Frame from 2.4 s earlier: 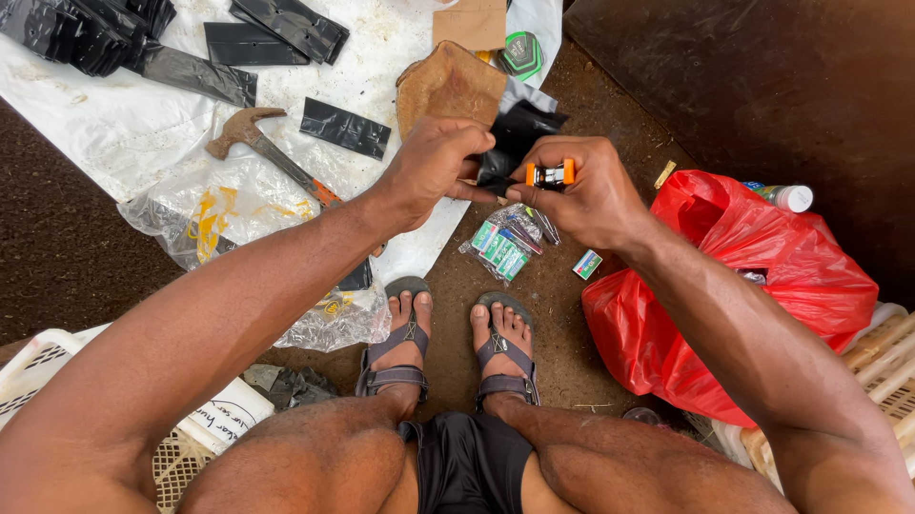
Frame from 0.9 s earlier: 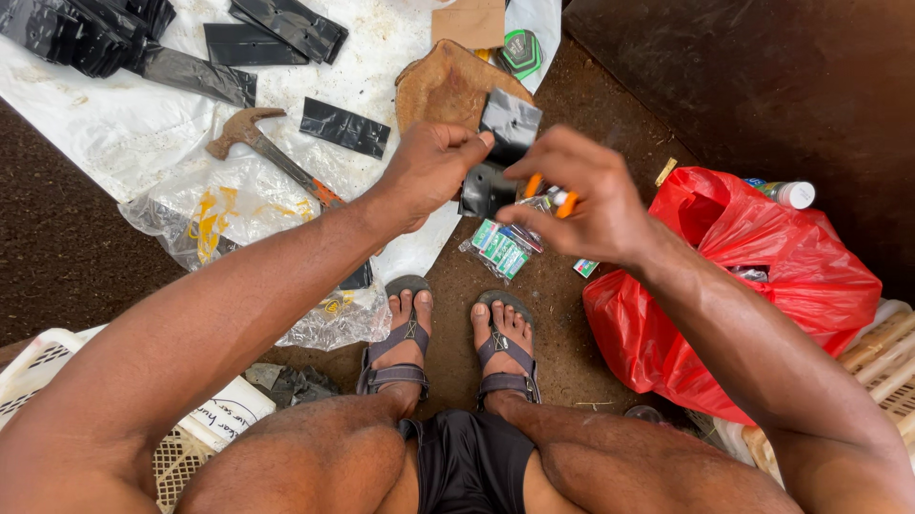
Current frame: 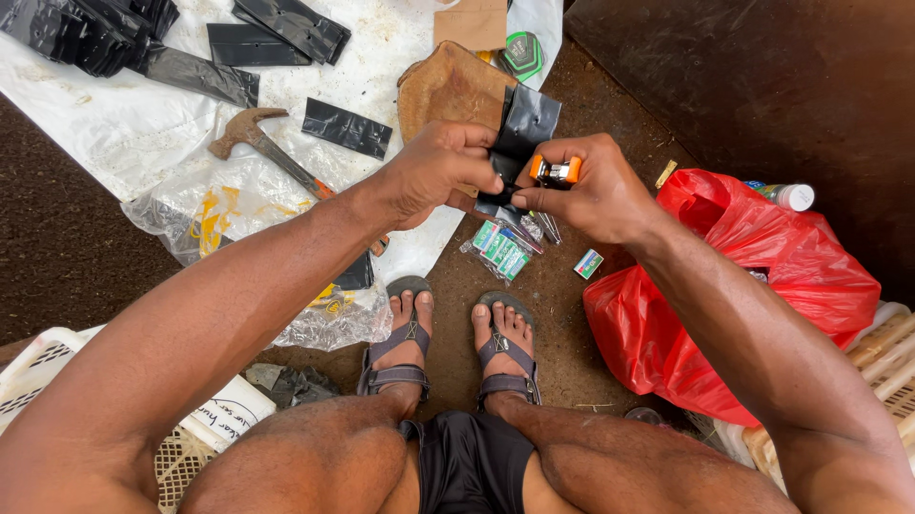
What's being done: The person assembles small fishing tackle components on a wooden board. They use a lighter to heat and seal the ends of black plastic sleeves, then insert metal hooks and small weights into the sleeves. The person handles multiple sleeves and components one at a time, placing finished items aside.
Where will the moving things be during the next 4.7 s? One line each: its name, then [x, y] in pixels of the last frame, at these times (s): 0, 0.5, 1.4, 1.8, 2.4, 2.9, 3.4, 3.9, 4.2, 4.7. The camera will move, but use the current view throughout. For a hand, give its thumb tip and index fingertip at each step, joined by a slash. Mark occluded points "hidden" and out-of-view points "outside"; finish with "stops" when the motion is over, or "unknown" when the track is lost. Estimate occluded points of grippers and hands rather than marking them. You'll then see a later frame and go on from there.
bundle of black plastic sleeves: [513, 154] [517, 148] [494, 147] [511, 151] [512, 153] [516, 176] [497, 147] [520, 154] [514, 174] [499, 151]
small orange stapler: [555, 171] [547, 171] [530, 213] [556, 173] [552, 175] [588, 131] [531, 219] [557, 181] [579, 153] [529, 222]
left hand: [493, 178]/[510, 160] [498, 198]/[519, 152] [485, 132]/[492, 158] [488, 169]/[503, 163] [498, 203]/[517, 162] [501, 184]/[508, 182] [484, 139]/[494, 164] [492, 194]/[517, 170] [488, 213]/[517, 180] [489, 143]/[496, 165]
right hand: [519, 203]/[526, 196] [518, 192]/[527, 181] [514, 209]/[504, 186] [517, 205]/[526, 197] [517, 192]/[525, 182] [551, 129]/[566, 124] [523, 220]/[507, 188] [513, 224]/[536, 210] [534, 182]/[548, 175] [504, 227]/[501, 183]

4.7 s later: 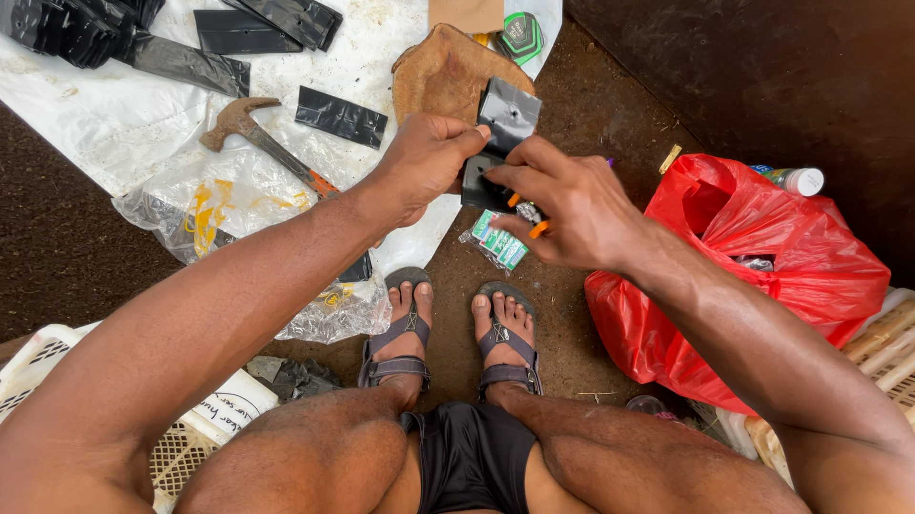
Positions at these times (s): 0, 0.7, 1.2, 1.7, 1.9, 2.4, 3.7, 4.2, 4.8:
bundle of black plastic sleeves: [497, 140] [519, 142] [518, 160] [493, 140] [491, 136] [514, 137] [505, 134] [508, 133] [509, 146]
small orange stapler: [529, 213] [558, 168] [588, 128] [528, 212] [536, 201] [558, 172] [540, 192] [546, 184] [563, 154]
left hand: [487, 131]/[495, 154] [494, 187]/[516, 156] [488, 203]/[517, 167] [485, 136]/[490, 155] [480, 121]/[485, 155] [483, 161]/[498, 159] [487, 186]/[500, 150] [481, 165]/[500, 139] [481, 204]/[510, 159]
right hand: [503, 218]/[500, 173] [515, 212]/[543, 196] [542, 141]/[555, 130] [507, 212]/[498, 183] [507, 202]/[500, 170] [515, 207]/[535, 193] [515, 203]/[516, 171] [519, 190]/[525, 177] [525, 177]/[541, 170]

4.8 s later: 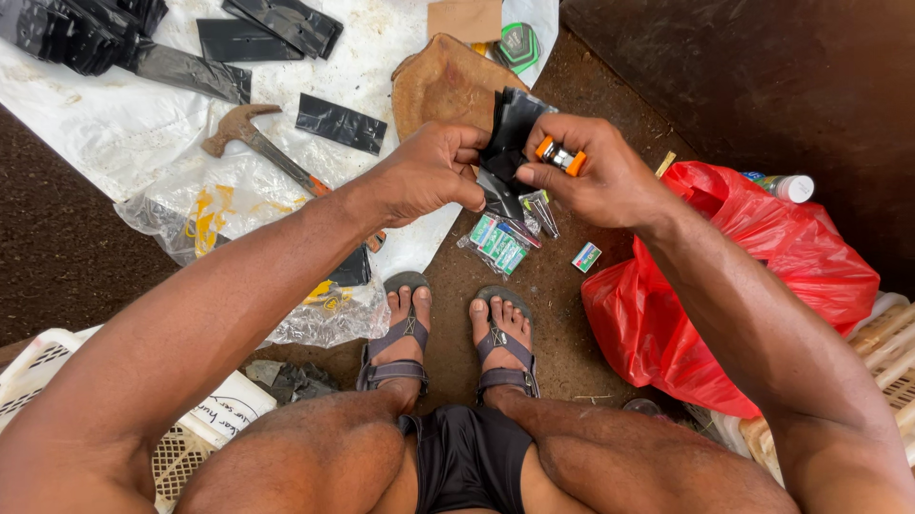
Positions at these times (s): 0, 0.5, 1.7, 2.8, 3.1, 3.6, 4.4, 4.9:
small orange stapler: [560, 157] [572, 182] [531, 199] [539, 177] [553, 167] [562, 152] [540, 191] [550, 169]
left hand: [479, 206]/[508, 161] [486, 194]/[504, 162] [481, 195]/[494, 165] [483, 179]/[501, 161] [476, 192]/[505, 156] [480, 198]/[506, 163] [483, 165]/[487, 167] [479, 195]/[505, 167]
right hand: [523, 179]/[538, 172] [525, 188]/[533, 159] [499, 219]/[499, 154] [506, 205]/[520, 196] [509, 205]/[525, 192] [520, 173]/[535, 165] [526, 190]/[512, 174] [509, 213]/[523, 197]

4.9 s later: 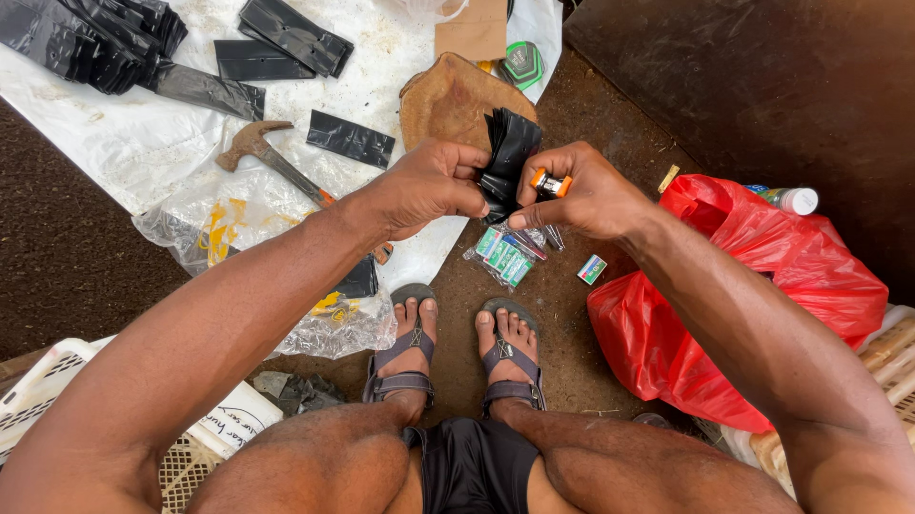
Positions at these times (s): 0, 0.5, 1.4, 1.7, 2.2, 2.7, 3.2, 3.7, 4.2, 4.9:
bundle of black plastic sleeves: [506, 160] [509, 174] [499, 171] [500, 166] [507, 157] [507, 162] [503, 170] [496, 122] [492, 123] [483, 140]
small orange stapler: [550, 183] [575, 145] [544, 195] [537, 185] [532, 208] [542, 191] [557, 169] [609, 130] [557, 156] [549, 160]
left hand: [481, 208]/[507, 181] [481, 219]/[506, 190] [477, 208]/[492, 184] [483, 207]/[497, 188] [485, 186]/[495, 184] [491, 214]/[507, 184] [480, 220]/[506, 189] [480, 137]/[492, 143] [486, 136]/[500, 110] [485, 127]/[510, 104]
right hand: [511, 226]/[524, 210] [534, 161]/[556, 154] [516, 197]/[505, 158] [516, 180]/[525, 154] [516, 217]/[510, 202] [505, 226]/[518, 216] [521, 187]/[538, 181] [570, 123]/[569, 106] [513, 162]/[514, 141] [511, 168]/[511, 163]

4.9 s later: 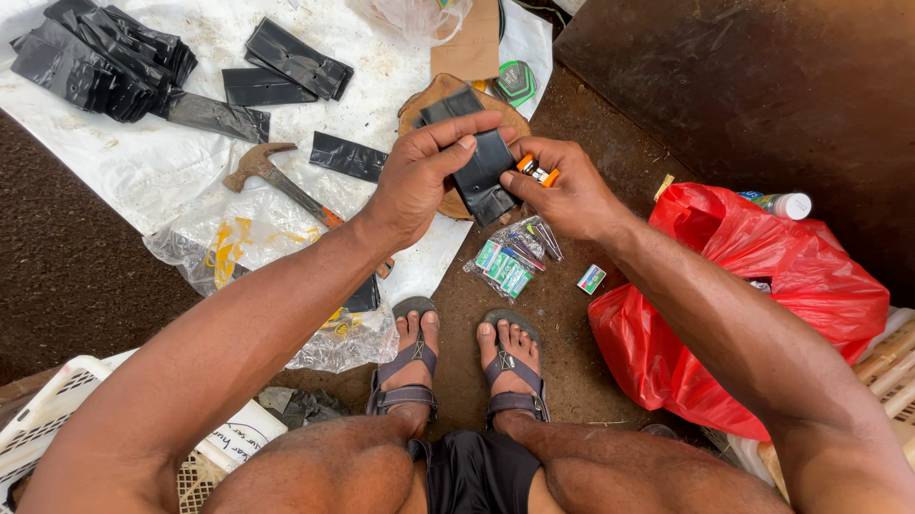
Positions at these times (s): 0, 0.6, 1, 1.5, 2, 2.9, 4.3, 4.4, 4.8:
bundle of black plastic sleeves: [473, 154] [475, 154] [475, 153] [467, 149] [459, 137] [449, 121] [462, 121] stops
small orange stapler: [538, 171] [544, 169] [553, 162] [558, 162] [561, 160] [518, 208] [522, 204] [523, 204] [523, 193]
left hand: [473, 142]/[497, 119] [472, 145]/[497, 123] [457, 139]/[485, 120] [465, 142]/[479, 119] [483, 164]/[482, 107] [476, 156]/[470, 82] [487, 162]/[488, 93] stops
right hand: [501, 180]/[501, 176] [510, 176]/[514, 174] [504, 181]/[522, 166] [516, 158]/[528, 157] [517, 171]/[524, 170] [524, 195]/[501, 181] [524, 186]/[506, 169] stops

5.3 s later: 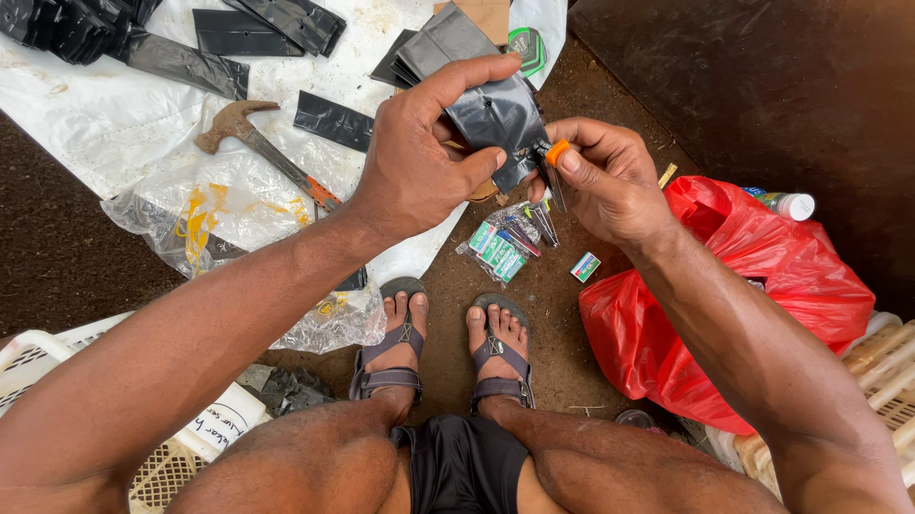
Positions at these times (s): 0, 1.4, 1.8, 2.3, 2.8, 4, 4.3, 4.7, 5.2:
bundle of black plastic sleeves: [475, 97] [479, 97] [480, 116] [468, 121] [472, 126] [481, 92] [489, 94] [490, 98] [484, 101]
small orange stapler: [555, 168] [556, 172] [551, 169] [554, 151] [567, 170] [542, 195] [539, 193] stops
left hand: [501, 151]/[516, 63] [500, 143]/[521, 73] [503, 157]/[521, 93] [496, 155]/[499, 93] [494, 155]/[497, 96] [503, 136]/[507, 54] [513, 139]/[520, 57] [508, 138]/[513, 58] [501, 132]/[503, 61]
right hand: [567, 156]/[536, 141] [569, 162]/[534, 140] [555, 154]/[536, 151] [542, 166]/[550, 154] [534, 173]/[561, 167] [560, 167]/[522, 164] [554, 167]/[521, 158] [549, 166]/[521, 155] [542, 166]/[519, 160]

